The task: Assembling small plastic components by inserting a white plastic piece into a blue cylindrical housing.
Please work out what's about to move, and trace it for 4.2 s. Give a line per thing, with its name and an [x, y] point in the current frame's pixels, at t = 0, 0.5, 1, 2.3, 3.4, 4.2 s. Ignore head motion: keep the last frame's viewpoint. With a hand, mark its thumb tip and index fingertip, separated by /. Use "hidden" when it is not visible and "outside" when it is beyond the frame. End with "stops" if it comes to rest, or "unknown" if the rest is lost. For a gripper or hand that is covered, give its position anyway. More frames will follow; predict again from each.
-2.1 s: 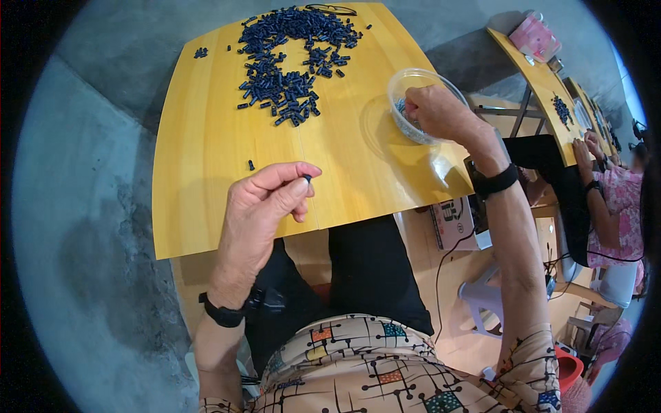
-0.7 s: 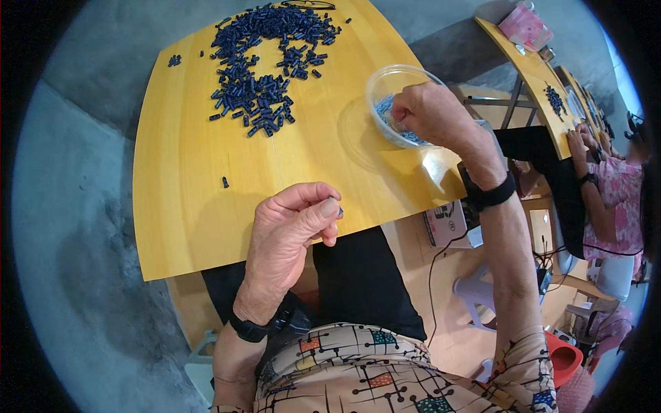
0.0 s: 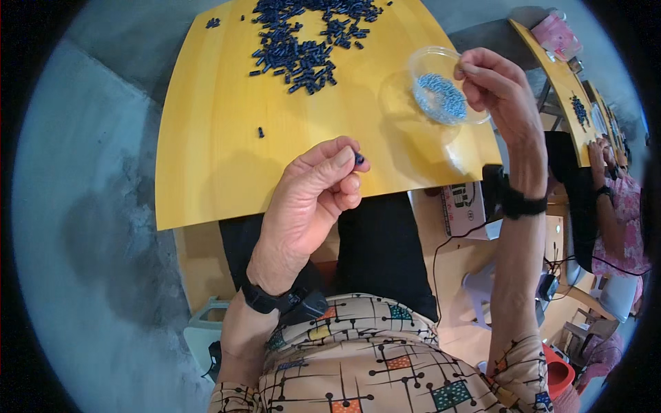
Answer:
dark blue cylindrical housing: [358, 159] [342, 201] [344, 231] [352, 243] [340, 246] [275, 214]
tiny pale blue-white insert: [459, 67] [375, 209] [366, 235] [366, 252] hidden [280, 214]
left hand: [338, 151]/[351, 145] [320, 203]/[331, 186] [330, 243]/[332, 214] [341, 252]/[342, 227] [342, 250]/[341, 237] [274, 223]/[268, 208]
right hand: [465, 69]/[458, 71] [392, 208]/[376, 192] [378, 242]/[364, 220] [385, 245]/[377, 236] [350, 242]/[343, 229] [282, 202]/[266, 201]

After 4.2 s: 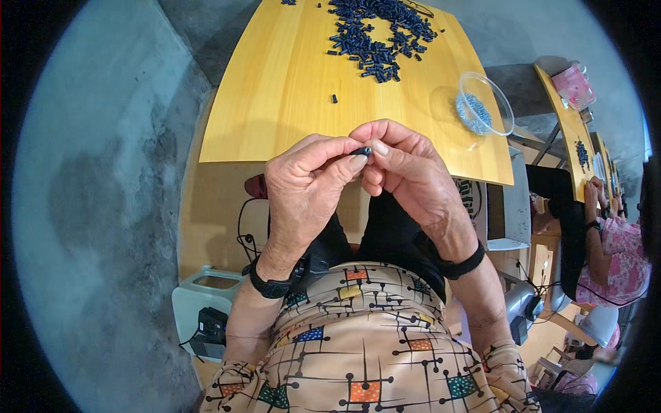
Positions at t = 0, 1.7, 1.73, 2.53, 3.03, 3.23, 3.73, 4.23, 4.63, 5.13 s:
dark blue cylindrical housing: [360, 152] [317, 139] [315, 138] [254, 110] [247, 109] [260, 110] [301, 118] [382, 153] [418, 173] [416, 173]
tiny pale blue-white insert: [368, 151] [322, 137] [319, 136] [256, 108] [247, 107] [261, 108] [303, 117] [386, 152] [423, 173] [422, 174]
small dark blue plastic plug: [335, 98] [335, 98] [335, 98] [335, 98] hidden hidden hidden [410, 143] [441, 171] [434, 173]
left hand: [357, 159]/[356, 145] [320, 146]/[320, 137] [318, 145]/[317, 136] [254, 119]/[251, 111] [250, 116]/[247, 105] [258, 116]/[258, 106] [299, 124]/[301, 113] [376, 159]/[376, 143] [413, 182]/[413, 165] [409, 181]/[410, 165]
right hand: [378, 139]/[357, 138] [344, 98]/[339, 107] [342, 98]/[343, 103] [293, 116]/[287, 103] [293, 118]/[294, 117] [311, 116]/[305, 114] [339, 105]/[334, 103] [427, 144]/[409, 132] [455, 173]/[444, 157] [444, 177]/[438, 161]

